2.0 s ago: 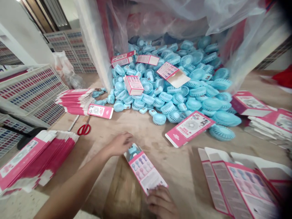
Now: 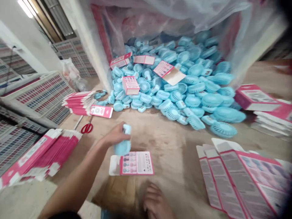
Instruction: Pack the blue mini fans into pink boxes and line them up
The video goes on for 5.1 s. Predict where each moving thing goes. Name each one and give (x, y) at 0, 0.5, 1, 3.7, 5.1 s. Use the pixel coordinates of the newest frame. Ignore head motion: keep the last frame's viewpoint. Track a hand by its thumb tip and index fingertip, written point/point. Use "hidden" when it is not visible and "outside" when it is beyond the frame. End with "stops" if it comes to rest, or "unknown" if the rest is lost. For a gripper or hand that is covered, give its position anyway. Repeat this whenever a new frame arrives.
pink fan box: (133, 163) (137, 173) (142, 188) hidden hidden
blue mini fan: (123, 142) (126, 159) (134, 165) hidden hidden
pink fan box: (101, 111) (101, 111) (101, 111) (148, 183) hidden
left hand: (131, 139)/(130, 132) (135, 164)/(133, 152) (140, 163)/(139, 163) (139, 150)/(139, 145) unknown

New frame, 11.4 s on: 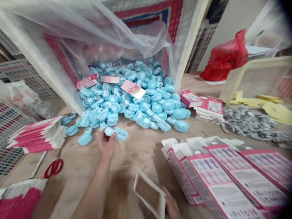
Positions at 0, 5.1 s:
blue mini fan: (85, 137) (79, 149)
left hand: (114, 132)/(109, 129) (95, 151)/(83, 148)

